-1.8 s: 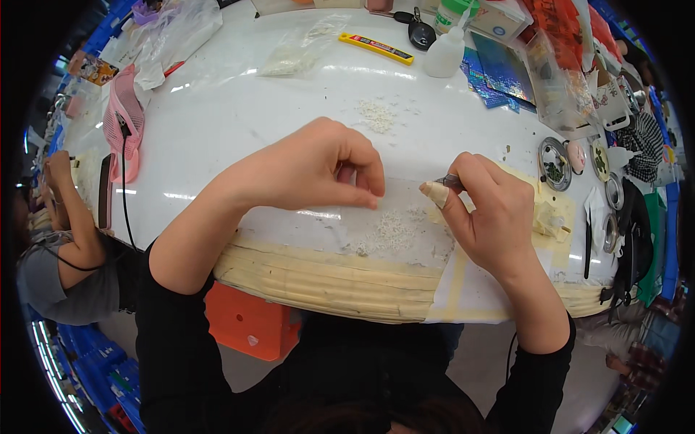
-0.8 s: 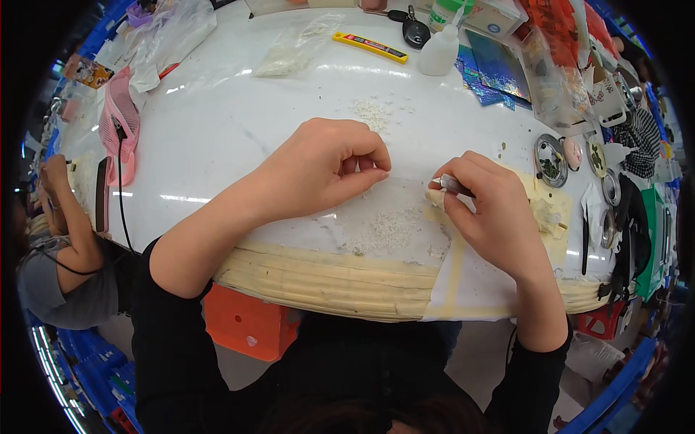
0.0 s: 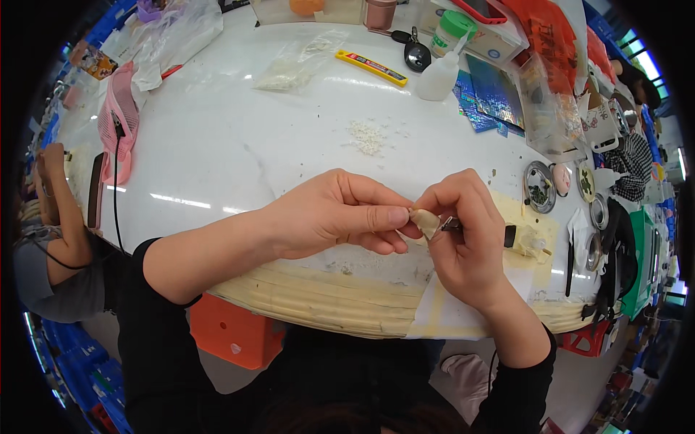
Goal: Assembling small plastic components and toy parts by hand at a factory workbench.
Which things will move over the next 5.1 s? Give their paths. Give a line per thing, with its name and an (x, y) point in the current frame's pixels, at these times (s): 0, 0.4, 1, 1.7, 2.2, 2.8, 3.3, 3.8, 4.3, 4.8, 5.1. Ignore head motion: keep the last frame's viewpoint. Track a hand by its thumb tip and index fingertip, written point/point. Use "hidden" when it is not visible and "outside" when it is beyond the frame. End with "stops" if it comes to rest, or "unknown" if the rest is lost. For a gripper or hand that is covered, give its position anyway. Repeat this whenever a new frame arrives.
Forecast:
small metal craft blade: (451, 226) (444, 231) (440, 228) (438, 221) (438, 221) (441, 223) (436, 228) (431, 230) (428, 229) (420, 211) (420, 212)
tiny white plastic part: (410, 212) (398, 181) (402, 202) (400, 206) (399, 203) (401, 201) (401, 201) (401, 204) (400, 205) (402, 210) (403, 211)
left hand: (398, 208)/(415, 213) (386, 187)/(388, 188) (385, 211)/(390, 205) (393, 212)/(388, 216) (389, 213)/(392, 211) (387, 212)/(392, 206) (385, 214)/(393, 208) (386, 213)/(392, 205) (384, 211)/(389, 204) (382, 214)/(394, 206) (381, 212)/(396, 205)
right hand: (434, 222)/(425, 204) (434, 225)/(409, 187) (425, 218)/(420, 195) (421, 224)/(412, 206) (423, 222)/(409, 202) (424, 219)/(410, 196) (420, 221)/(414, 201) (415, 223)/(414, 204) (412, 227)/(412, 208) (403, 217)/(433, 217) (406, 220)/(430, 217)

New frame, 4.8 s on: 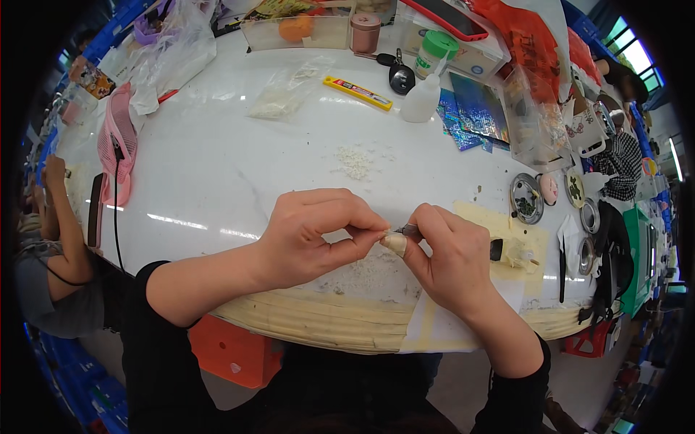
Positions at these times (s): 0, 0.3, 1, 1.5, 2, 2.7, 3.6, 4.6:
small metal craft blade: (407, 231) (408, 232) (403, 234) (407, 237) (417, 227) (432, 263) (433, 246) (408, 225)
left hand: (371, 235)/(381, 229) (369, 234)/(383, 227) (370, 238)/(382, 231) (368, 237)/(379, 230) (374, 215)/(382, 222) (380, 225)/(387, 235) (379, 227)/(380, 229) (369, 230)/(376, 225)
right hand: (392, 237)/(420, 237) (395, 240)/(417, 236) (398, 242)/(412, 239) (396, 242)/(416, 239) (407, 235)/(420, 230) (412, 242)/(396, 222) (406, 239)/(397, 224) (397, 233)/(425, 229)

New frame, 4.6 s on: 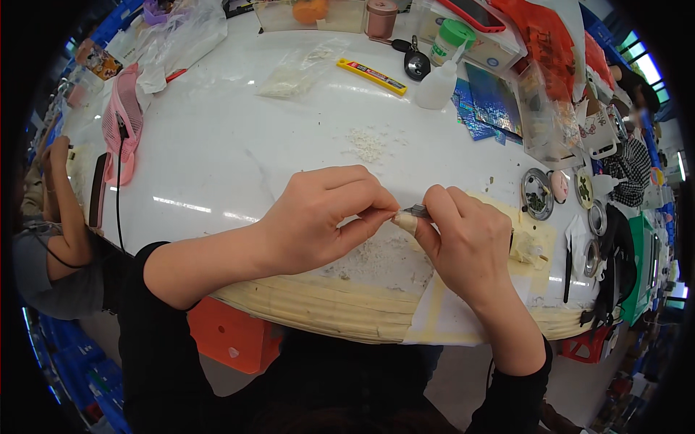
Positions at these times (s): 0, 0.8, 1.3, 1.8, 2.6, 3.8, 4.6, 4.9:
small metal craft blade: (418, 212) (410, 219) (415, 240) (430, 234) (424, 216) (428, 207) (430, 211) (423, 237)
tiny white plastic part: hidden hidden hidden hidden hidden (367, 214) (384, 192) (392, 213)
left hand: (379, 214)/(387, 209) (377, 221)/(382, 215) (387, 216)/(382, 220) (388, 212)/(381, 215) (378, 217)/(391, 213) (359, 215)/(361, 209) (376, 201)/(369, 196) (384, 215)/(379, 208)
right hand: (407, 219)/(436, 217) (413, 225)/(431, 223) (411, 230)/(410, 214) (416, 227)/(420, 215) (398, 230)/(429, 218) (407, 214)/(436, 213) (409, 220)/(428, 213) (410, 234)/(402, 213)

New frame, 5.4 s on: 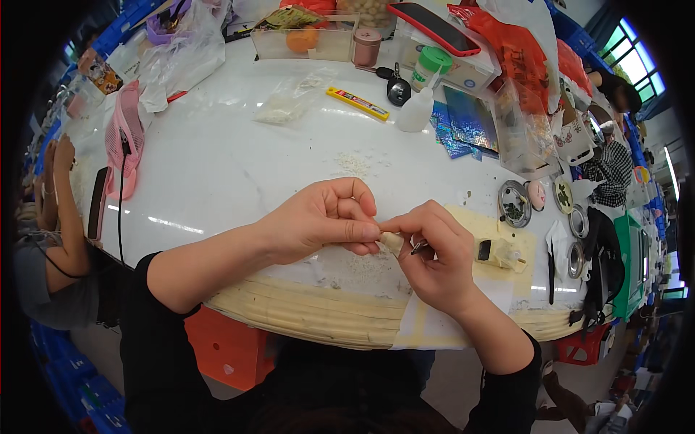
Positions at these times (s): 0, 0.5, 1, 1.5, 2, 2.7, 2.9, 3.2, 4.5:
small metal craft blade: (419, 247) (427, 243) (420, 233) (399, 217) (407, 221) (412, 237) (412, 240) (413, 244) (397, 226)
tiny white plastic part: (380, 230) (383, 230) (381, 220) (381, 216) (378, 212) (379, 219) (378, 219) (377, 217) (389, 224)
left hand: (370, 228)/(367, 215) (373, 229)/(379, 235) (372, 222)/(376, 223) (372, 220)/(373, 219) (371, 211)/(373, 216) (372, 223)/(373, 225) (372, 227)/(375, 226) (371, 228)/(375, 226) (365, 230)/(384, 224)
right hand: (405, 242)/(386, 228) (407, 244)/(389, 230) (405, 240)/(387, 217) (377, 241)/(401, 222) (391, 234)/(399, 216) (405, 240)/(385, 216) (405, 241)/(382, 214) (410, 238)/(384, 215) (378, 236)/(399, 235)

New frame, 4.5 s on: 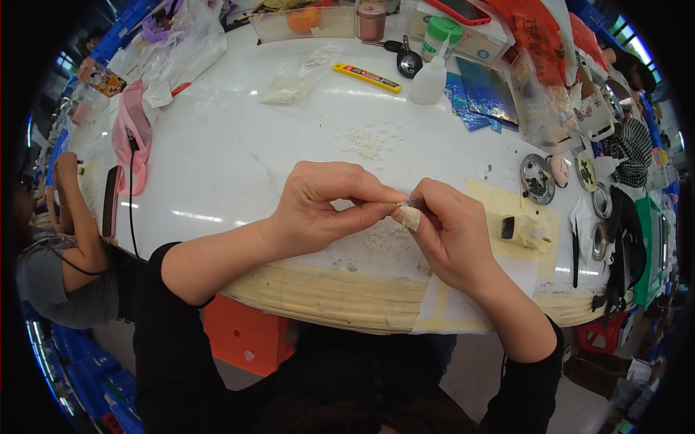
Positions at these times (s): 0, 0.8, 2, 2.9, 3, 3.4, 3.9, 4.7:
small metal craft blade: (415, 203) (416, 207) (414, 212) (445, 216) (444, 216) (421, 197) stops
tiny white plastic part: (405, 201) (404, 207) (405, 209) (403, 197) (402, 196) (392, 195) (393, 197) (397, 204)
left hand: (381, 208)/(400, 201) (379, 211)/(399, 203) (379, 211)/(400, 204) (391, 200)/(396, 201) (390, 202)/(394, 201) (383, 203)/(380, 202) (385, 201)/(382, 202) (379, 206)/(388, 202)
right hand: (395, 214)/(417, 212) (403, 219)/(414, 215) (400, 223)/(412, 218) (425, 213)/(412, 195) (423, 214)/(413, 196) (399, 220)/(413, 198) (402, 215)/(426, 208) (408, 209)/(427, 207)

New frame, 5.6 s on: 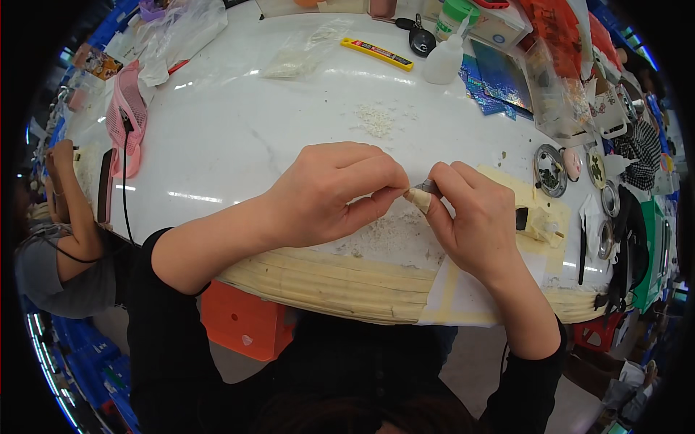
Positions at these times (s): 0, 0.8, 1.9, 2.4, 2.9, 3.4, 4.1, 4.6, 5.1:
small metal craft blade: (427, 187) (434, 203) (444, 200) (450, 196) (451, 197) (450, 195) (449, 193) (454, 206) (451, 209)
tiny white plastic part: (408, 189) (399, 164) hidden hidden hidden hidden hidden hidden hidden
tiny white plastic part: hidden hidden hidden hidden hidden hidden (399, 167) (410, 187) (414, 191)
left hand: (387, 193)/(397, 188) (397, 171)/(391, 179) (365, 118)/(364, 113) (381, 188)/(380, 179) (370, 207)/(367, 202) (378, 202)/(370, 198) (395, 172)/(394, 181) (404, 178)/(400, 193) (407, 183)/(407, 202)
right hand: (421, 196)/(437, 193) (432, 206)/(411, 161) (442, 205)/(430, 187) (449, 199)/(435, 184) (449, 200)/(433, 184) (448, 199)/(433, 183) (439, 198)/(431, 183) (429, 206)/(419, 188) (429, 209)/(421, 192)

